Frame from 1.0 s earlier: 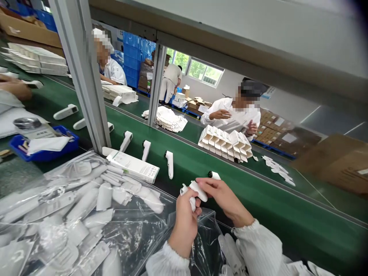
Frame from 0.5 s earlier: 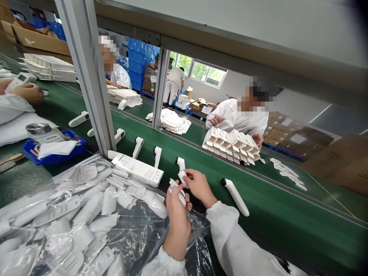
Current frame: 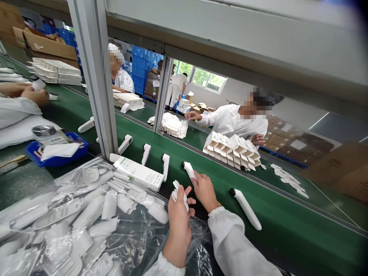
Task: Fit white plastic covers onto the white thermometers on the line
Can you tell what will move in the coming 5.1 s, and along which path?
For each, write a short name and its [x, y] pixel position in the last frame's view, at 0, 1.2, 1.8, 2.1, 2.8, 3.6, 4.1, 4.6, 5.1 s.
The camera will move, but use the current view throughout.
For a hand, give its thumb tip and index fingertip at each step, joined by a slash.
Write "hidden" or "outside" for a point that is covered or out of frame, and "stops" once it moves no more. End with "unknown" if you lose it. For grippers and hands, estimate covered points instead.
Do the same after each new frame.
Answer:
bunch of white plastic covers: [180, 196] [173, 197] hidden hidden hidden hidden hidden hidden hidden
white plastic cover: [193, 177] outside stops
white plastic cover: hidden hidden [185, 181] [176, 181] [190, 178] [363, 256] stops
white plastic cover: hidden hidden [165, 201] [168, 207] [185, 195] [192, 185] [189, 179] [330, 243] [330, 243]
left hand: [184, 185]/[185, 186] [177, 191]/[172, 189] [185, 185]/[183, 189] [170, 189]/[170, 191] [179, 184]/[177, 189] [185, 190]/[181, 188] [181, 192]/[177, 190] [203, 193]/[202, 192] outside/[269, 262]
right hand: [195, 178]/[194, 171] [187, 177]/[186, 172] [185, 178]/[185, 176] [177, 178]/[178, 177] [191, 179]/[189, 174] [187, 179]/[185, 179] [188, 183]/[188, 173] [222, 194]/[219, 186] outside/[258, 264]

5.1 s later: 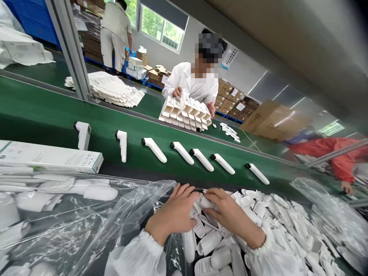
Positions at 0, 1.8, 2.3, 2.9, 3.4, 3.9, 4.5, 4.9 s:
white plastic cover: [206, 202] [156, 158] [166, 158] [204, 167] stops
white plastic cover: hidden hidden hidden [216, 195] [214, 195] [179, 164] [183, 161] [193, 167]
right hand: [209, 209]/[202, 199] [161, 159]/[161, 153] [167, 157]/[169, 152] [220, 204]/[214, 196] [220, 199]/[217, 205] [180, 164]/[176, 162] [184, 163]/[181, 156] [209, 177]/[203, 171]

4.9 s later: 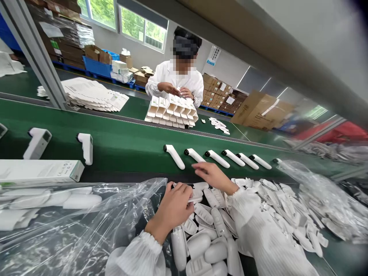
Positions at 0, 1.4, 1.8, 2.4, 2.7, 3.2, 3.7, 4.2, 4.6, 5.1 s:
handful of white plastic covers: hidden hidden [149, 179] [134, 179] [135, 175] [142, 176] [129, 173] [138, 172] [137, 190] [132, 182]
white plastic cover: hidden hidden [182, 183] [162, 167] [148, 156] [169, 157] [200, 159] [249, 163] stops
white plastic cover: hidden hidden hidden hidden hidden [146, 167] [141, 164] [147, 159] hidden hidden
white plastic cover: hidden hidden hidden hidden hidden hidden hidden hidden [121, 171] [137, 161]

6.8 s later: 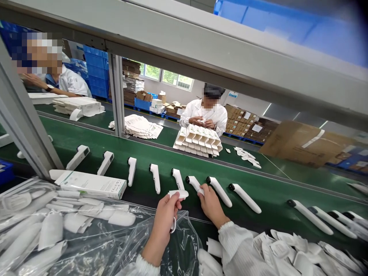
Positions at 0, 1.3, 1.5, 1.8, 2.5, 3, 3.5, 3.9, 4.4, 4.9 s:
white plastic cover: [200, 192] [258, 203] stops
white plastic cover: [178, 195] [206, 188] [303, 216] stops
white plastic cover: [174, 225] [210, 226] [206, 226] [207, 202] [320, 226] stops
white plastic cover: hidden hidden hidden hidden hidden [243, 244] [244, 234] [244, 206] [220, 193] [313, 229]
white plastic cover: hidden hidden hidden hidden hidden hidden [211, 241] [203, 236] [203, 227] [212, 223]
left hand: [181, 191]/[182, 200] [175, 194]/[176, 192] [178, 195]/[181, 196] [184, 194]/[187, 195] [214, 244]/[226, 245] [208, 239]/[221, 234] [207, 244]/[218, 249] [208, 239]/[204, 224] [202, 222]/[209, 218] [207, 218]/[205, 207]
right hand: [201, 193]/[199, 190] [197, 192]/[197, 183] [185, 222]/[177, 205] [194, 205]/[192, 203] [208, 189]/[207, 183] [244, 236]/[233, 233] [230, 226]/[226, 227] [223, 197]/[218, 200] [213, 196]/[207, 186] [212, 219]/[205, 211]

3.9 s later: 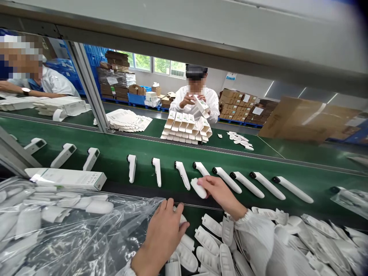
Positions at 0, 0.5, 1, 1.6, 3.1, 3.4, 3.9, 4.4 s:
white plastic cover: [199, 188] [193, 178] [244, 205] stops
white plastic cover: [182, 219] [179, 210] [187, 207] [187, 179] [217, 185] stops
white plastic cover: hidden hidden hidden hidden [185, 189] [193, 183] [198, 193] [198, 193]
white plastic cover: hidden hidden hidden hidden [182, 231] [182, 226] [178, 221] [172, 180]
left hand: [185, 221]/[184, 208] [176, 207]/[185, 202] [180, 203]/[181, 193] [191, 250]/[190, 242] [179, 240]/[177, 219] [173, 233]/[178, 218] [175, 213]/[174, 213] [191, 243]/[190, 237]
right hand: [199, 181]/[196, 185] [196, 182]/[192, 173] [184, 203]/[180, 196] [188, 179]/[185, 172] [193, 186]/[192, 185] [198, 185]/[195, 175] [181, 201]/[178, 191] [172, 183]/[169, 175]

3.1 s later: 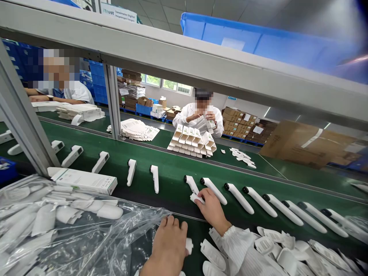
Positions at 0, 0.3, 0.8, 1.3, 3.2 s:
white plastic cover: [197, 199] [202, 194] [215, 199] [215, 199] hidden
white plastic cover: [189, 245] [188, 240] [186, 232] [179, 191] hidden
left hand: [186, 255]/[183, 231] [180, 246]/[184, 231] [183, 223]/[181, 223] [200, 256]/[199, 250] unknown
right hand: [199, 199]/[197, 197] [203, 198]/[200, 188] [190, 212]/[186, 201] [178, 194]/[176, 185] unknown

